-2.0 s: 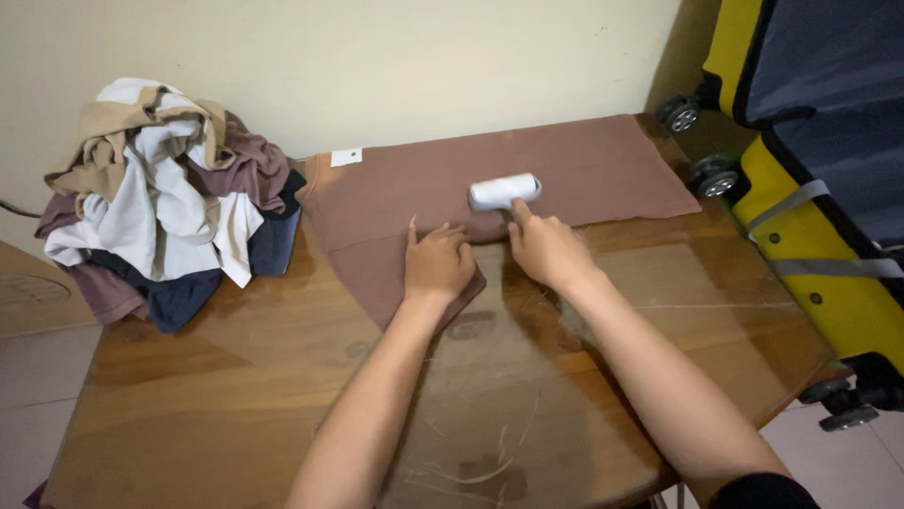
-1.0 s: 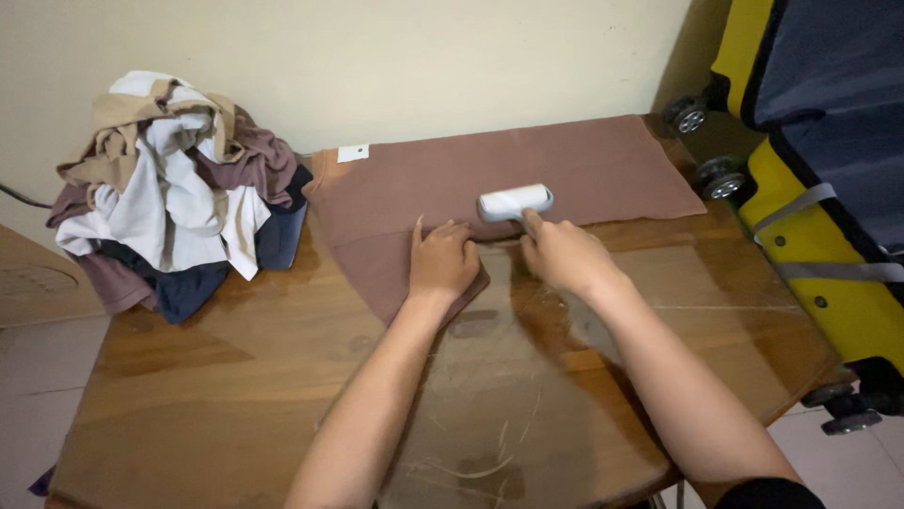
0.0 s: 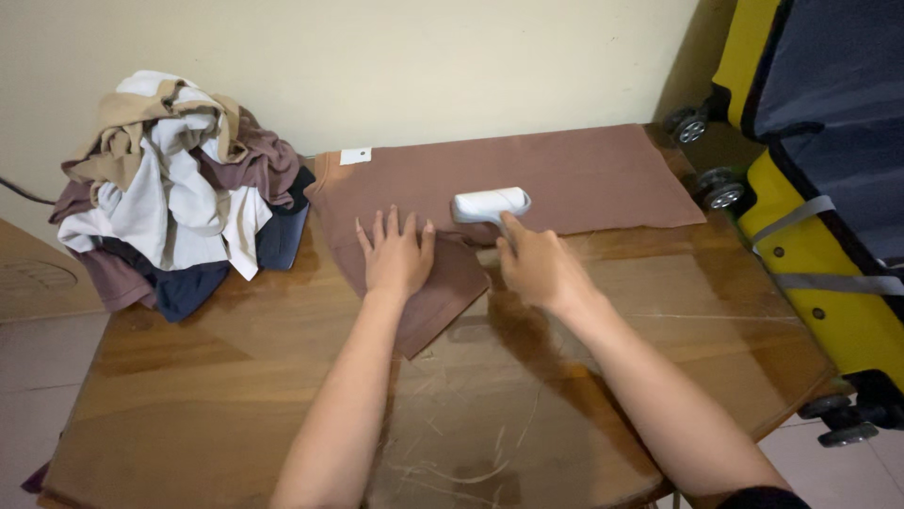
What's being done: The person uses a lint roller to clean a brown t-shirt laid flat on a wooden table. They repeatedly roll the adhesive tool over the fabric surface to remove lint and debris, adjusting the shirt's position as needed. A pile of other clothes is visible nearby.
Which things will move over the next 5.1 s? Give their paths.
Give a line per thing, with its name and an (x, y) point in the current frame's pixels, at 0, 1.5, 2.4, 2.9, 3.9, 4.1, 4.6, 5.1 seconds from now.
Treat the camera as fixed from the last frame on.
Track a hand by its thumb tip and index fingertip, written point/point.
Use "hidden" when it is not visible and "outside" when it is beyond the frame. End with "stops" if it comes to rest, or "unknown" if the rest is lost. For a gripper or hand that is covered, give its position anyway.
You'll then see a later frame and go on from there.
white and grey lint roller: (493, 206) (477, 220) (475, 230) (425, 211) (429, 198) (426, 192) (424, 215) (423, 216)
left hand: (428, 230)/(412, 215) (429, 237)/(411, 215) (500, 295)/(462, 244) (440, 259)/(416, 222) (426, 224)/(424, 207) (425, 221)/(421, 200) (425, 250)/(413, 219) (429, 261)/(414, 223)
right hand: (507, 245)/(510, 221) (484, 245)/(489, 234) (499, 243)/(478, 241) (496, 246)/(495, 214) (493, 251)/(491, 225) stops

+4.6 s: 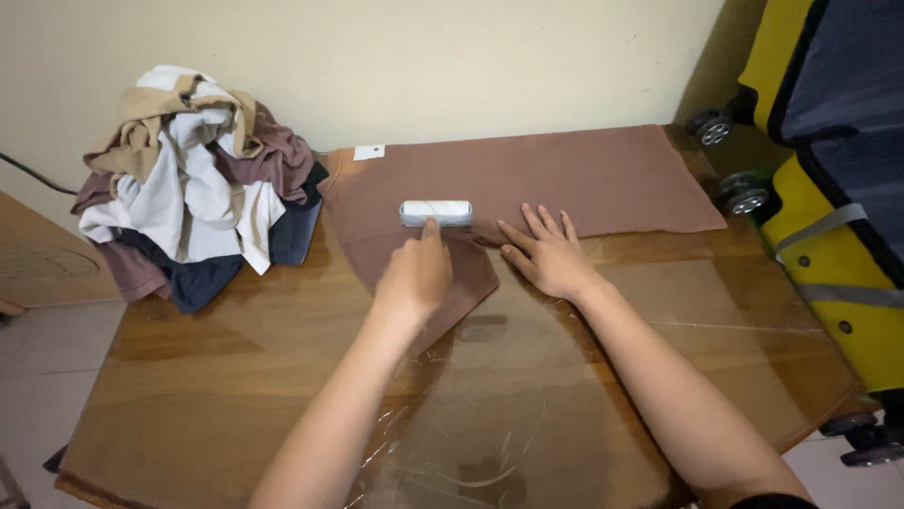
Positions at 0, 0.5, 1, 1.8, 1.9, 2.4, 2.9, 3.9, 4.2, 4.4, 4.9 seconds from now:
white and grey lint roller: (435, 213) (434, 214) (405, 212) (403, 197) (401, 186) (404, 199) (404, 216) (375, 205) (375, 189) stops
left hand: (435, 249)/(424, 217) (439, 259)/(426, 221) (416, 253)/(396, 220) (403, 221)/(400, 209) (399, 217)/(396, 205) (404, 227)/(399, 211) (414, 255)/(395, 223) (378, 241)/(366, 216) (377, 223)/(371, 205) stops

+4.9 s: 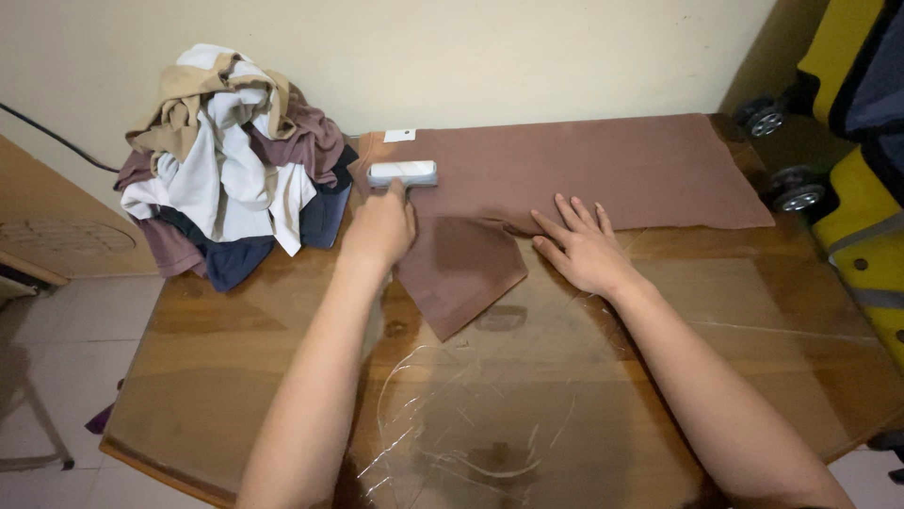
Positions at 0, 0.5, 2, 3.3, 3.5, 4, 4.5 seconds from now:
white and grey lint roller: (403, 174) (399, 195) (376, 179) (371, 196) (372, 201) (473, 189) (487, 208)
left hand: (407, 202)/(397, 189) (408, 234)/(391, 206) (371, 197)/(369, 196) (378, 233)/(365, 207) (378, 231)/(363, 208) (471, 244)/(456, 208) (459, 259)/(443, 224)
right hand: (535, 242)/(535, 213) (535, 242)/(535, 211) (535, 242)/(534, 213) (534, 242)/(535, 215) (535, 240)/(534, 211) (532, 241)/(528, 206) (501, 251)/(505, 222)

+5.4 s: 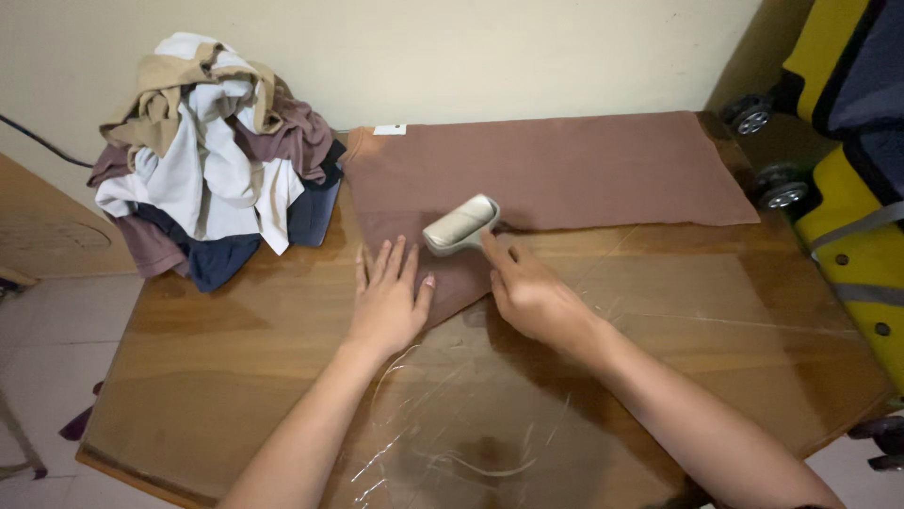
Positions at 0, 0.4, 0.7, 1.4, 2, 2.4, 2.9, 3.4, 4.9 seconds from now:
white and grey lint roller: (463, 229) (477, 238) (472, 233) (494, 271) (488, 263) (472, 237) (481, 243) (460, 281) (420, 215)
left hand: (431, 282)/(411, 246) (432, 286)/(407, 246) (433, 286)/(408, 246) (433, 285)/(404, 244) (433, 285)/(406, 245) (432, 286)/(405, 247) (430, 288)/(401, 245) (412, 339)/(391, 254) (414, 349)/(373, 250)
right hand: (493, 274)/(483, 228) (494, 298)/(494, 251) (486, 287)/(482, 241) (521, 317)/(515, 279) (505, 309)/(499, 260) (485, 291)/(485, 243) (495, 297)/(493, 249) (488, 338)/(479, 293) (432, 260)/(431, 218)

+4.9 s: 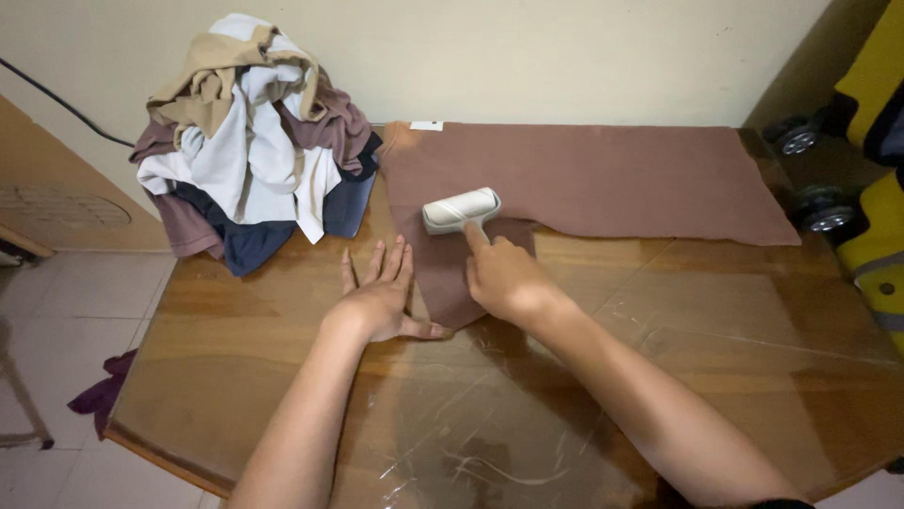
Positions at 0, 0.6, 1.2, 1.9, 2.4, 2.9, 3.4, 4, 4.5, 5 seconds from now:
white and grey lint roller: (462, 213) (472, 236) (491, 276) (500, 294) (466, 298) (466, 295) (445, 266) (428, 228) (437, 224) (428, 213)
left hand: (443, 348)/(406, 246) (443, 347)/(405, 247) (441, 347)/(403, 247) (441, 345)/(405, 246) (384, 316)/(390, 257) (364, 261)/(375, 241) (358, 264)/(375, 239) (354, 272)/(368, 241) (411, 324)/(408, 280) (446, 365)/(430, 303)
right hand: (472, 259)/(472, 218) (491, 278)/(487, 240) (506, 323)/(503, 279) (521, 350)/(519, 307) (493, 355)/(485, 308) (494, 351)/(485, 307) (464, 311)/(463, 276) (434, 279)/(438, 235) (450, 271)/(451, 230) (437, 262)/(439, 220)

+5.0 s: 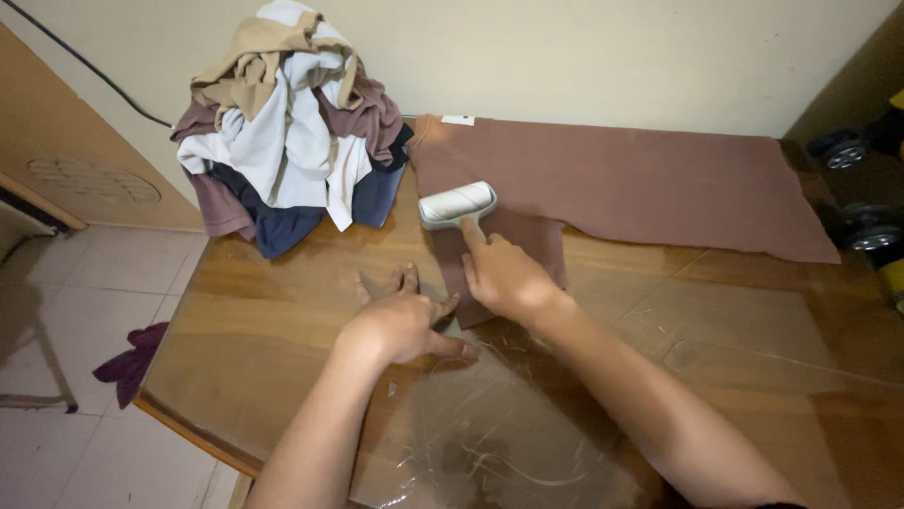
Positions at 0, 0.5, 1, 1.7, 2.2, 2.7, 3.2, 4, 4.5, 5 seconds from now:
white and grey lint roller: (459, 208) (459, 209) (471, 236) (589, 188) (627, 200) stops
brown t-shirt: (579, 182) (579, 182) (579, 182) (579, 182) (579, 182) (579, 182) (579, 182) (591, 177) (589, 190) (589, 223)
left hand: (471, 360)/(456, 297) (476, 363)/(454, 301) (472, 357)/(458, 301) (488, 331)/(481, 281) (483, 316)/(484, 302) (510, 326)/(495, 304) (454, 195)/(414, 186) (463, 208)/(433, 209) (442, 222)/(426, 229) (437, 276)/(421, 289)
right hand: (467, 257)/(470, 215) (466, 255)/(465, 222) (486, 282)/(481, 247) (599, 239)/(601, 191) (640, 243)/(655, 209) (649, 230)/(662, 206) (709, 253)/(700, 226) (715, 249)/(715, 230) (719, 269)/(719, 256) (735, 306)/(736, 294)

